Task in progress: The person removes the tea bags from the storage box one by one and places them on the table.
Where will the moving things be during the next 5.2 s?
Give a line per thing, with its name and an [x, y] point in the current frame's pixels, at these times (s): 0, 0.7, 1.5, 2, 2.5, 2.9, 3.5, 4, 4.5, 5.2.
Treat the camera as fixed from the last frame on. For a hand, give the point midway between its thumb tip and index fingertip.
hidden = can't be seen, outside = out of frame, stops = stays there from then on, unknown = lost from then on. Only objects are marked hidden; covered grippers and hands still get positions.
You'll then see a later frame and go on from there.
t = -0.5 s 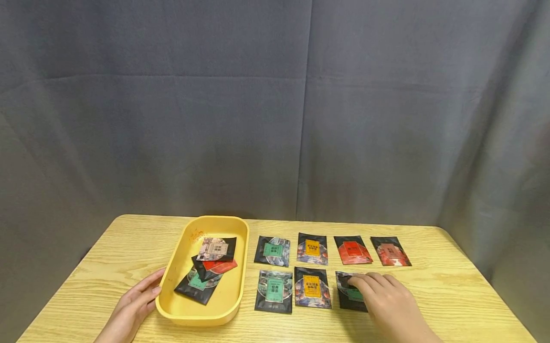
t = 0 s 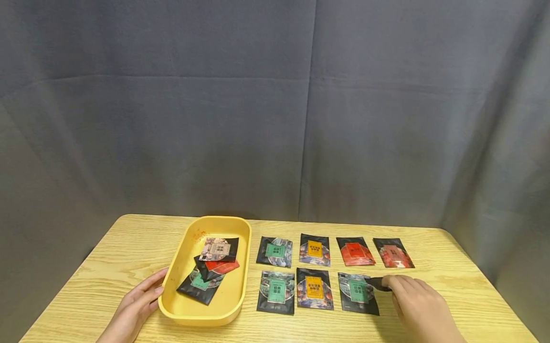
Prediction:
black tea bag with barcode: [381, 284] [396, 287] [398, 291] stops
right hand: [383, 280] [396, 281] [391, 292] [386, 295] [367, 289] [342, 288] [291, 278] [261, 264] [238, 258] [222, 247]

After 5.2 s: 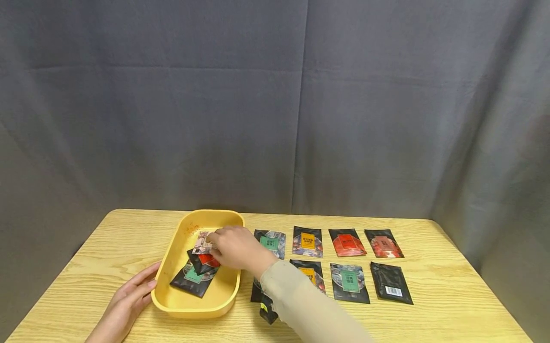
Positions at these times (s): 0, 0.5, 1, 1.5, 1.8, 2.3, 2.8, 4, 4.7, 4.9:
beige-label tea bag: [205, 242] [205, 242] [205, 243] [202, 241] [201, 239] [203, 236] [217, 257] [262, 309] [268, 327] [268, 328]
right hand: [216, 242] [216, 248] [217, 247] [218, 239] [219, 236] [218, 230] [228, 248] [262, 304] [261, 332] [261, 334]

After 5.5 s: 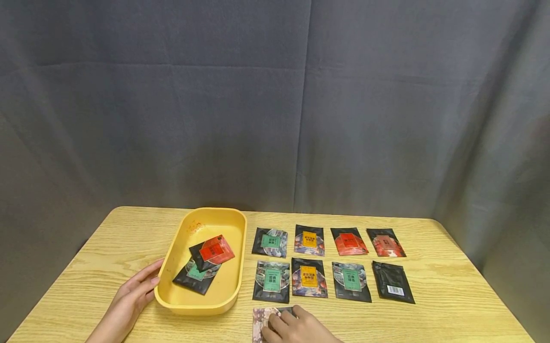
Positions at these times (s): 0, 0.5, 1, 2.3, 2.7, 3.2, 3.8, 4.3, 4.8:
red-label tea bag: [211, 252] [211, 252] [211, 252] [206, 253] [206, 252] [204, 255] [199, 252] [196, 249] [201, 249]
right hand: [265, 333] [259, 315] [236, 289] [213, 255] [214, 255] [214, 258] [213, 249] [212, 246] [217, 243]

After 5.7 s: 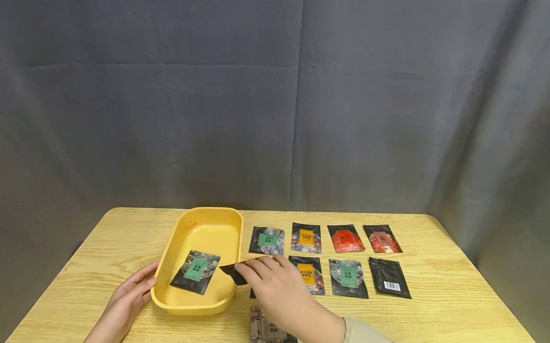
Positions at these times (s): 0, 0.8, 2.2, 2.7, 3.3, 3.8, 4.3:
red-label tea bag: [243, 269] [275, 299] [319, 322] stops
right hand: [246, 267] [273, 304] [308, 326] [307, 329] [298, 319] [269, 310] [235, 297]

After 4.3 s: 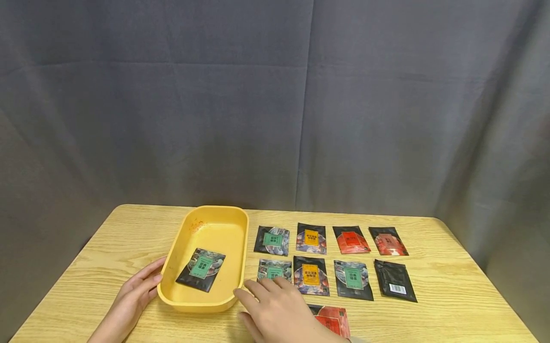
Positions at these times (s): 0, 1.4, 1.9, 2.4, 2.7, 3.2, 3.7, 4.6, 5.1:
green-label tea bag: [201, 270] [192, 270] [192, 270] [192, 263] [190, 262] [185, 261] [184, 274] [255, 297] [316, 304]
right hand: [240, 296] [199, 267] [198, 273] [201, 266] [205, 260] [205, 258] [202, 267] [255, 301] [307, 316]

